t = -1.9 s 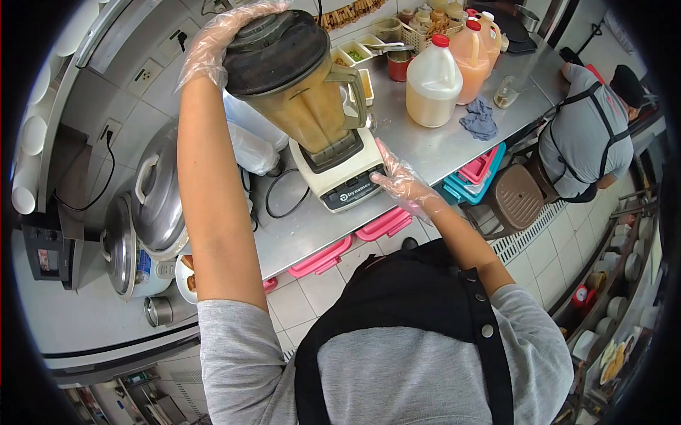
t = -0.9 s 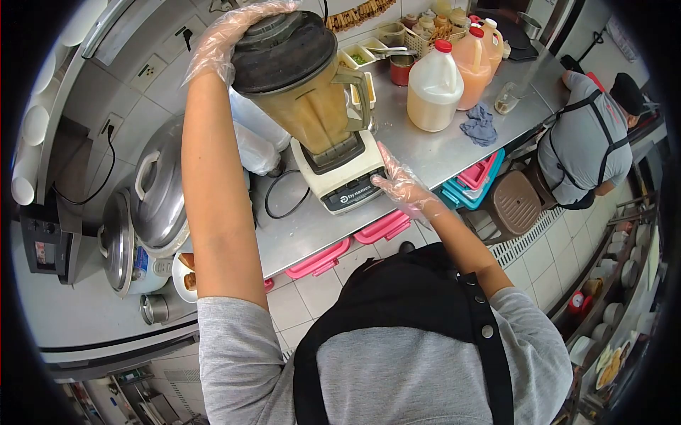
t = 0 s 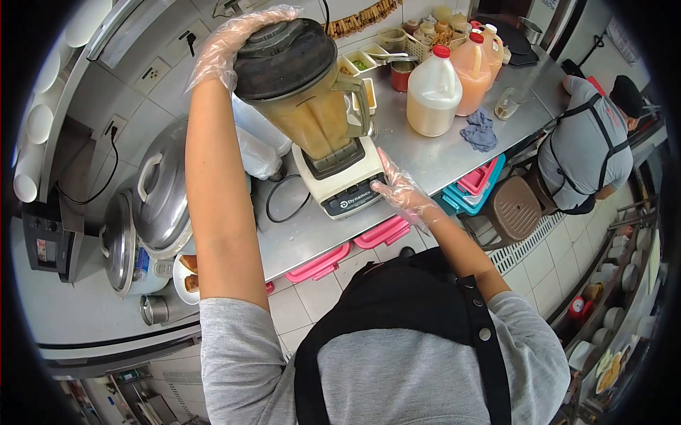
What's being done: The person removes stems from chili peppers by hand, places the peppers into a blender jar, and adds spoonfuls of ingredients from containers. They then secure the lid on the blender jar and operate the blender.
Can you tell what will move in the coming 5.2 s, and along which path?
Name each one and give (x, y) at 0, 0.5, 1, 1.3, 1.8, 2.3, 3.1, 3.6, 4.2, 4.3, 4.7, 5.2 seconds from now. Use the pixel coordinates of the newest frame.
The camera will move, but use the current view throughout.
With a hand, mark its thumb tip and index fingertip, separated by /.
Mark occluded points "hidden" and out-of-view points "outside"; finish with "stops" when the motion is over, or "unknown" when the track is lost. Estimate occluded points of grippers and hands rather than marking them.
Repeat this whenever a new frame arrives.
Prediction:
left hand: (266, 16)/(285, 15) (284, 10)/(289, 14) (287, 7)/(292, 13) (282, 10)/(290, 14) (282, 8)/(291, 13) (283, 10)/(293, 12) (282, 11)/(290, 11) (285, 9)/(290, 12) (285, 11)/(290, 11) (285, 11)/(290, 12) (284, 8)/(291, 7) (281, 7)/(289, 7)

